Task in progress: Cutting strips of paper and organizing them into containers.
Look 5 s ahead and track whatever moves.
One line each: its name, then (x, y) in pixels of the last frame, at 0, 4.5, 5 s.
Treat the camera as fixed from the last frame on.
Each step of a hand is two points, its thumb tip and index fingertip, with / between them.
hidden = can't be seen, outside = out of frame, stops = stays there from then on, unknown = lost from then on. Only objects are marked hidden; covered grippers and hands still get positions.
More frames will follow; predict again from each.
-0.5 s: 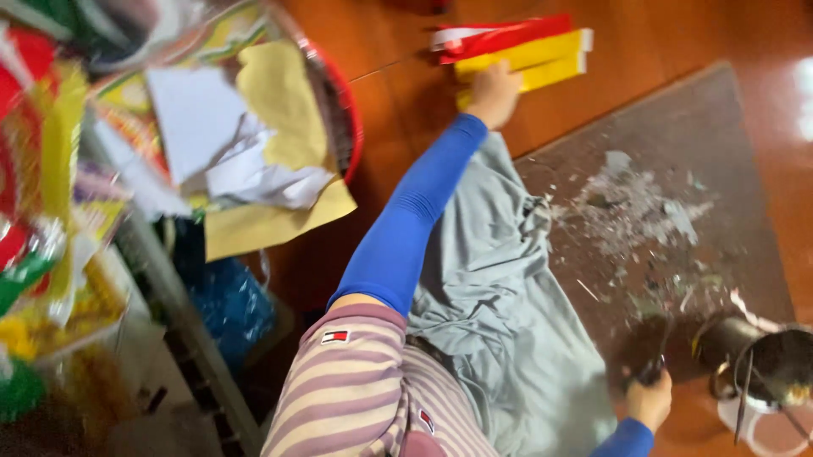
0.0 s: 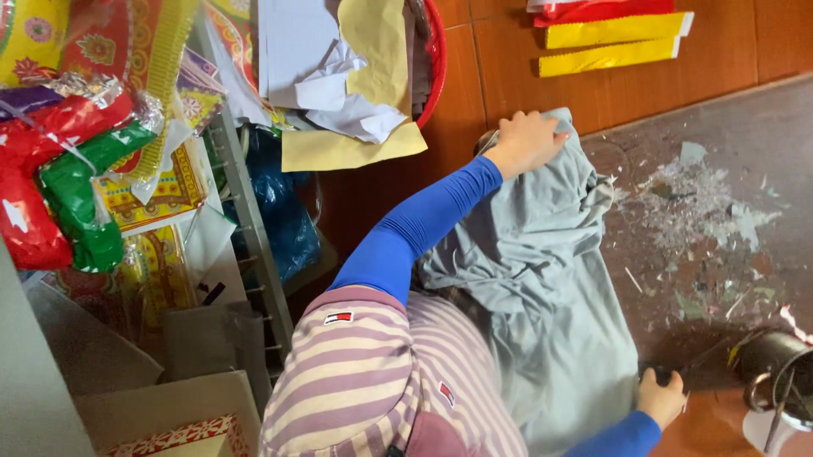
right hand: (649, 366)/(675, 371) (617, 377)/(638, 377) (618, 375)/(640, 377)

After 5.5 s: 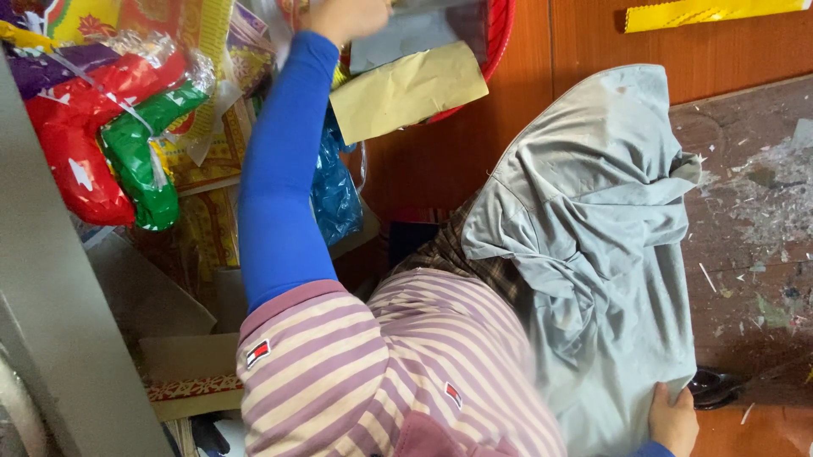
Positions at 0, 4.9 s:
right hand: (660, 382)/(685, 386) (626, 387)/(621, 381)

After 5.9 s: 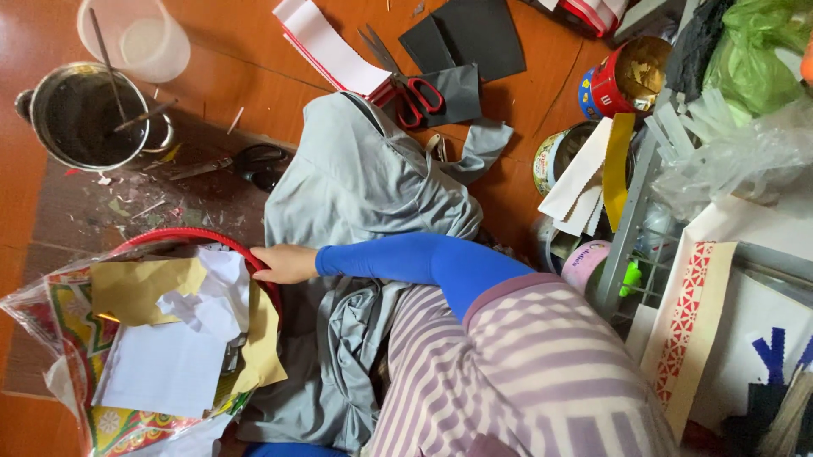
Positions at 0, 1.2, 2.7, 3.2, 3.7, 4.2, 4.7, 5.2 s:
red plastic basket of paper scraps: (171, 333) (173, 283) (167, 258) (172, 277) (182, 259) (151, 293) stops
colorful printed paper packet: (83, 336) (152, 351) (51, 362) (143, 282) (236, 201) (329, 120) stops
creased pale grey-white sheet: hidden hidden hidden hidden hidden hidden (143, 312) (49, 407)
crumpled white paper: (210, 294) (122, 287) (124, 268) (129, 262) (135, 256) (102, 298) stops
tan and gold paper rectangle: (260, 343) (176, 291) (184, 267) (216, 284) (195, 256) (155, 290) stops
left hand: outside/(166, 410) (159, 382)/(166, 347) (201, 334)/(191, 330) (179, 349)/(178, 330) (178, 329)/(179, 331) (177, 336)/(179, 336) (185, 333)/(112, 374) (71, 424)/outside
right hand: (255, 278)/(261, 267) (234, 321)/(187, 321) (167, 342)/(166, 333) unknown

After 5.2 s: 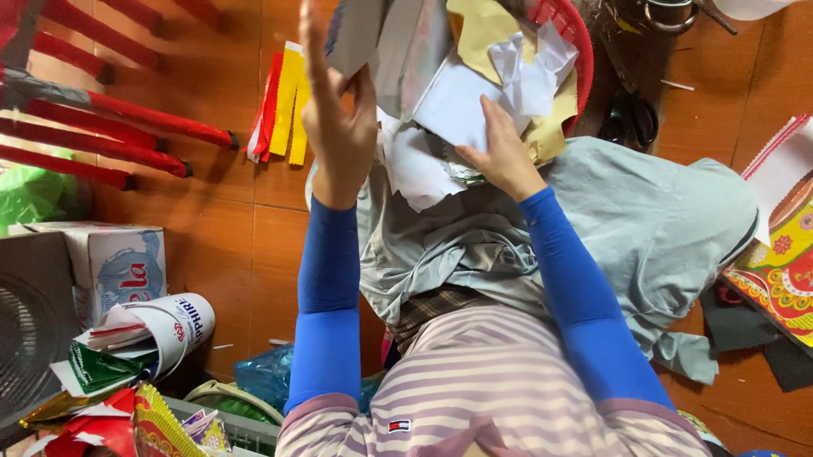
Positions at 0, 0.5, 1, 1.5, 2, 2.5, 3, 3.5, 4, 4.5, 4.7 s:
red plastic basket of paper scraps: (480, 83) (480, 83) (480, 83) (446, 68) (441, 58) (455, 57) (431, 59) (283, 188) (257, 315) (234, 310) (234, 310)
folded white paper: (356, 36) (532, 81) (519, 124) (552, 121) (555, 123) (553, 115) (594, 77) (646, 54) (618, 70) (597, 93) (595, 97)
creased pale grey-white sheet: (396, 51) (432, 63) (451, 137) (471, 107) (475, 101) (475, 100) (512, 75) (522, 64) (533, 51) (500, 91) (498, 97)
crumpled white paper: (531, 70) (531, 70) (531, 70) hidden hidden hidden hidden outside (398, 112) stops
tan and gold paper rectangle: (550, 124) hidden hidden hidden hidden hidden hidden (312, 32) (326, 117) (300, 115) (300, 115)
left hand: (362, 66)/(302, 22) (434, 127)/(373, 70) (434, 167)/(419, 145) (402, 148)/(400, 139) (388, 113)/(389, 106) (410, 131)/(423, 122) (436, 117)/(439, 110) (293, 292)/(275, 279) (308, 332)/(316, 320) (336, 221)/(330, 237) (310, 236)/(313, 247)
right hand: (460, 148)/(487, 94) (605, 123)/(548, 86) (537, 175)/(548, 136) (572, 171)/(584, 135) (576, 161)/(581, 127) (580, 160)/(586, 123) (607, 159)/(614, 137) (675, 118)/(670, 100) (633, 155)/(653, 124) (603, 159)/(632, 118) (603, 165)/(630, 121)

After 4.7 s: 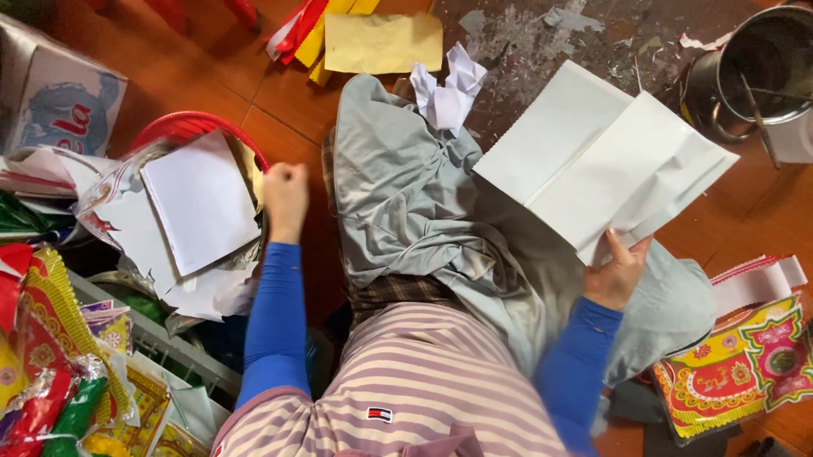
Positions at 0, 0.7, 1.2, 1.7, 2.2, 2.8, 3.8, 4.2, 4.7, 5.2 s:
folded white paper: (633, 175) (625, 173) (613, 177) (603, 179) (612, 177) (620, 180) (617, 425) (623, 425) (708, 442) (606, 295)
creased pale grey-white sheet: (553, 129) (539, 115) (514, 117) (490, 114) (534, 125) (684, 179) outside outside stops
crumpled white paper: (447, 89) (465, 72) (400, 5) (410, 24) (203, 52) (219, 203) hidden hidden hidden hidden
tan and gold paper rectangle: (382, 43) (382, 43) (382, 43) (375, 33) (230, 78) hidden hidden hidden hidden hidden
left hand: (301, 164)/(297, 176) (472, 115)/(468, 77) (403, 25)/outside (399, 38)/(387, 13) (206, 76)/(185, 62) (213, 142)/(176, 109) (377, 99)/(382, 90) (436, 282)/(437, 282) (525, 286)/(543, 274) (588, 267)/(598, 213)
right hand: (610, 234)/(647, 209) (607, 228)/(634, 205) (597, 228)/(621, 207) (582, 235)/(596, 212) (593, 229)/(615, 206) (594, 239)/(619, 219) (584, 432)/outside (591, 409)/(609, 451) outside (595, 343)/(630, 318)

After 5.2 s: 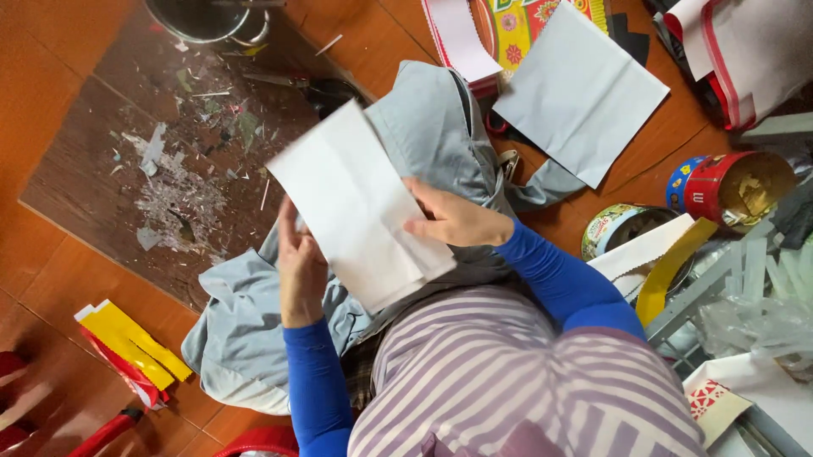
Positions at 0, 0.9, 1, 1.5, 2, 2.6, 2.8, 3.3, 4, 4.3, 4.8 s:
folded white paper: (360, 203) (371, 213) (373, 213) (373, 213) (361, 206) (328, 202) (333, 227) (251, 306) (265, 302) (252, 292) (233, 268)
creased pale grey-white sheet: (581, 93) (603, 41) (593, 51) (651, 86) (627, 100) stops
red-handled scissors: (495, 118) (495, 118) (495, 118) (495, 118) (499, 86) (446, 96) (227, 179) (103, 354) (77, 385) (97, 354) (135, 291)
left hand: (312, 239)/(291, 193) (335, 219)/(342, 203) (334, 218)/(345, 204) (350, 223)/(352, 209) (350, 221)/(343, 206) (321, 233)/(317, 214) (326, 257)/(317, 238) (235, 336)/(188, 323) (237, 309)/(229, 308) (222, 300)/(192, 296) (243, 284)/(241, 276)
right hand: (404, 221)/(388, 179) (654, 93)/(645, 62) (631, 97)/(626, 79) (623, 143)/(625, 118) (500, 105)/(520, 82) (482, 129)/(486, 87) (347, 170)/(345, 122) (271, 250)/(262, 224) (255, 253)/(247, 225) (241, 246)/(240, 226) (249, 227)/(247, 210)

